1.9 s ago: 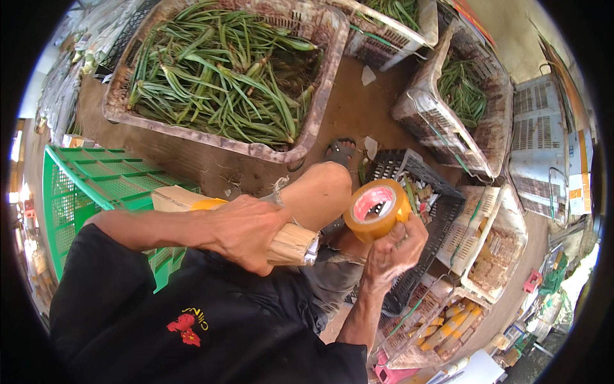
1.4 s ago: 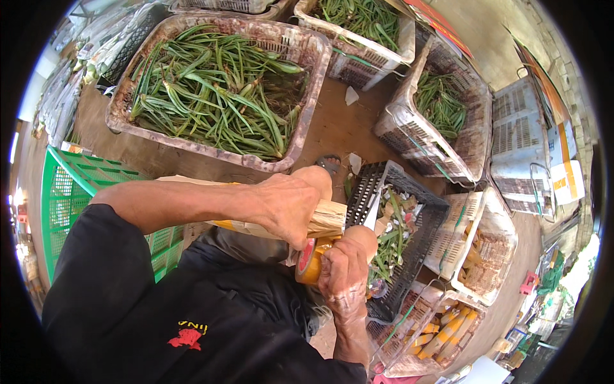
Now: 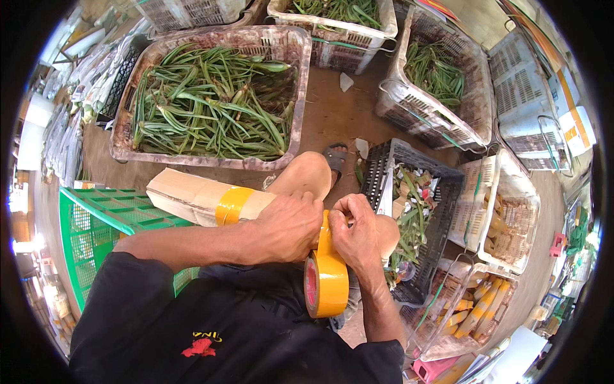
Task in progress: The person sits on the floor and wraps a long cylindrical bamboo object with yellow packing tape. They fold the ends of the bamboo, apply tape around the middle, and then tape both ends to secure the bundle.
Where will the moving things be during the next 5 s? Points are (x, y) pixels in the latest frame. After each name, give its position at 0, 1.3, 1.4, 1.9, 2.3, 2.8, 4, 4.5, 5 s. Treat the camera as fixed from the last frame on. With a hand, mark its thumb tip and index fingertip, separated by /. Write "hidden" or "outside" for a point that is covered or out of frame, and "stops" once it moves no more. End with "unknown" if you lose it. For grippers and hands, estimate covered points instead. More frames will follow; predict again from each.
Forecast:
long cardboard-wrapped bundle: (240, 207) (245, 209) (245, 209) (247, 211) (246, 209) (244, 209) (245, 219) (250, 220) (250, 213)
yellow packing tape roll: (325, 283) (319, 263) (320, 261) (345, 201) (362, 191) (358, 221) (326, 281) (322, 260) (334, 215)
left hand: (304, 234)/(305, 218) (297, 240)/(299, 208) (295, 240)/(299, 208) (300, 242)/(302, 224) (306, 240)/(305, 223) (310, 243)/(310, 226) (310, 234)/(311, 208) (305, 237)/(307, 205) (295, 232)/(302, 195)
right hand: (332, 213)/(336, 209) (323, 262)/(317, 262) (323, 257)/(317, 259) (334, 203)/(330, 203) (346, 191)/(349, 180) (344, 198)/(351, 185) (331, 259)/(334, 243) (318, 254)/(337, 235) (309, 229)/(333, 206)

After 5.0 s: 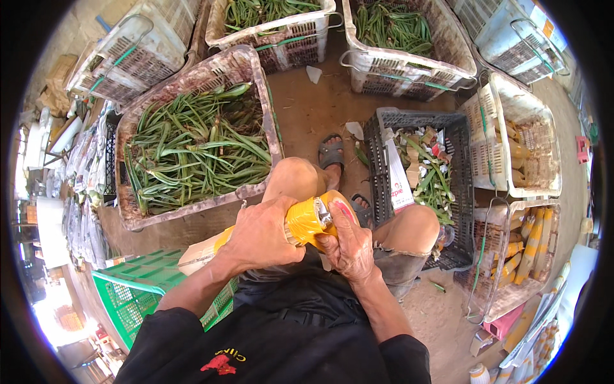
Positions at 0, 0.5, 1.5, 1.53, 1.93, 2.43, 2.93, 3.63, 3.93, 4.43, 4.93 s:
long cardboard-wrapped bundle: (251, 240) (277, 253) (293, 296) (295, 297) (301, 308) (301, 281) (301, 300) (304, 289) (303, 285) (307, 301) (308, 287)
yellow packing tape roll: (336, 213) (357, 207) (384, 265) (384, 265) (389, 257) (389, 255) (394, 264) (389, 250) (391, 252) (397, 252) (394, 245)
left hand: (301, 244)/(297, 205) (316, 270)/(317, 226) (338, 318)/(342, 288) (338, 319)/(343, 291) (342, 323)/(355, 304) (340, 303)/(330, 255) (322, 317)/(343, 289) (355, 303)/(351, 250) (358, 292)/(347, 258) (344, 298)/(363, 285) (349, 300)/(347, 257)
right hand: (315, 236)/(332, 204) (329, 253)/(351, 210) (346, 305)/(377, 260) (345, 308)/(379, 262) (366, 323)/(391, 261) (369, 277)/(386, 243) (373, 305)/(392, 261) (365, 268)/(383, 238) (366, 274)/(387, 242) (372, 296)/(394, 245) (366, 260)/(382, 235)

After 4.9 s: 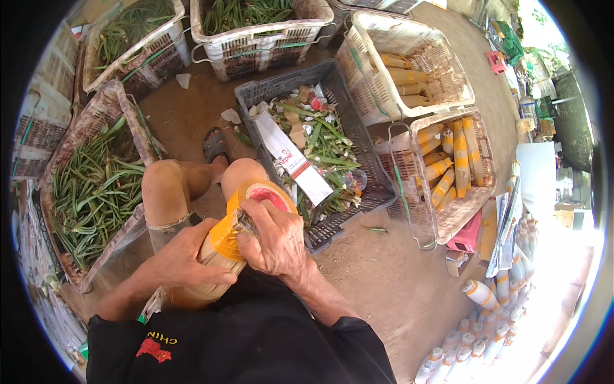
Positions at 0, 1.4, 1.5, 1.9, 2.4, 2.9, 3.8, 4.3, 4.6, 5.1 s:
long cardboard-wrapped bundle: (200, 274) (205, 284) (207, 286) (209, 279) (198, 276) (198, 279) (190, 274) (198, 276) (181, 272) (169, 258)
yellow packing tape roll: (262, 205) (253, 206) (251, 205) (267, 207) (260, 203) (242, 190) (251, 200) (253, 197) (239, 189) (236, 189)
left hand: (237, 273)/(230, 234) (217, 259)/(254, 257) (222, 257)/(260, 260) (243, 274)/(236, 223) (230, 282)/(231, 237) (198, 266)/(251, 258) (202, 269)/(233, 239) (208, 252)/(243, 240) (235, 245)/(218, 202) (210, 201)/(198, 180)
right hand: (239, 230)/(245, 200) (254, 255)/(255, 198) (263, 259)/(258, 198) (267, 250)/(265, 201) (253, 229)/(260, 196) (255, 234)/(245, 191) (232, 249)/(241, 195) (237, 233)/(246, 190) (214, 200)/(233, 164) (242, 217)/(226, 168)

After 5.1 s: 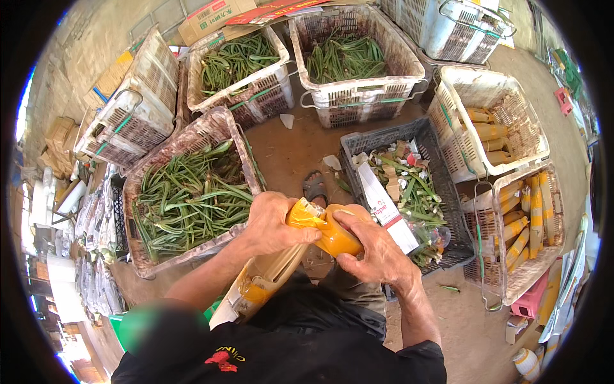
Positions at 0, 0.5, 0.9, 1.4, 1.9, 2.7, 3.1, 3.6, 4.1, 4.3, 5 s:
long cardboard-wrapped bundle: (264, 276) (264, 287) (270, 279) (236, 317) (236, 320) (256, 220) (265, 211) (292, 230) (289, 237) (292, 235) (311, 230)
yellow packing tape roll: (340, 230) (361, 245) (365, 293) (355, 353) (373, 343) (384, 269) hidden hidden hidden hidden hidden
left hand: (319, 236)/(307, 216) (310, 265)/(310, 234) (288, 315)/(297, 239) (263, 317)/(290, 306) (230, 328)/(277, 298) (242, 117)/(267, 120) (208, 128)/(237, 117) (235, 171)/(238, 172) (228, 179)/(234, 170) (241, 168)/(230, 169) (232, 155)/(244, 162)
right hand: (344, 254)/(338, 210) (349, 270)/(349, 229) (358, 320)/(344, 276) (362, 381)/(322, 333) (404, 356)/(369, 317) (313, 271)/(320, 244) (325, 281)/(327, 244) (361, 296)/(359, 262) (362, 302)/(355, 264) (355, 306)/(361, 264) (329, 308)/(388, 248)

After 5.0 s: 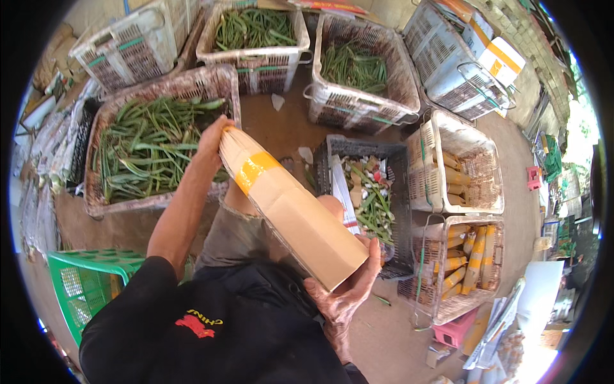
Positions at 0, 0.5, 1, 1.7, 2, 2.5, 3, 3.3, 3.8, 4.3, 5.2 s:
long cardboard-wrapped bundle: (288, 206) (304, 205) (341, 170) (325, 235) (321, 243) (317, 243) (316, 246) (312, 246) (316, 243) (326, 243) (317, 256)
left hand: (224, 115)/(232, 125) (287, 246)/(341, 171) (322, 216)/(356, 119) (323, 268)/(327, 204) (320, 269)/(319, 217) (320, 273)/(324, 220) (312, 279)/(326, 225) (308, 277)/(325, 231) (318, 272)/(329, 235) (329, 272)/(345, 242) (310, 277)/(330, 254)
right hand: (305, 280)/(362, 237) (314, 255)/(364, 187) (312, 259)/(424, 156) (327, 230)/(353, 211) (334, 241)/(342, 218) (325, 244)/(335, 214) (291, 272)/(347, 211) (289, 261)/(321, 213) (309, 248)/(327, 230) (320, 245)/(340, 223) (309, 258)/(328, 246)

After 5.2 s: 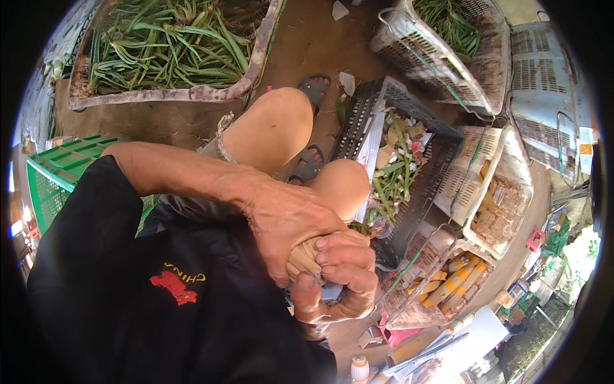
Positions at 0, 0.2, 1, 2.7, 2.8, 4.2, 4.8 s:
long cardboard-wrapped bundle: (307, 262) (305, 272) (307, 252) (321, 263) (321, 264) (227, 121) (212, 153)
yellow packing tape roll: hidden hidden hidden hidden hidden (334, 214) (391, 199)
left hand: (287, 279)/(325, 255) (285, 289)/(316, 268) (282, 262)/(303, 244) (294, 276)/(323, 264) (295, 278)/(323, 266) (218, 173)/(252, 114) (220, 182)/(233, 146)
right hand: (294, 272)/(328, 270) (293, 282)/(328, 281) (300, 255)/(331, 254) (327, 261)/(338, 259) (326, 262)/(337, 261) (323, 224)/(333, 219) (363, 225)/(383, 211)

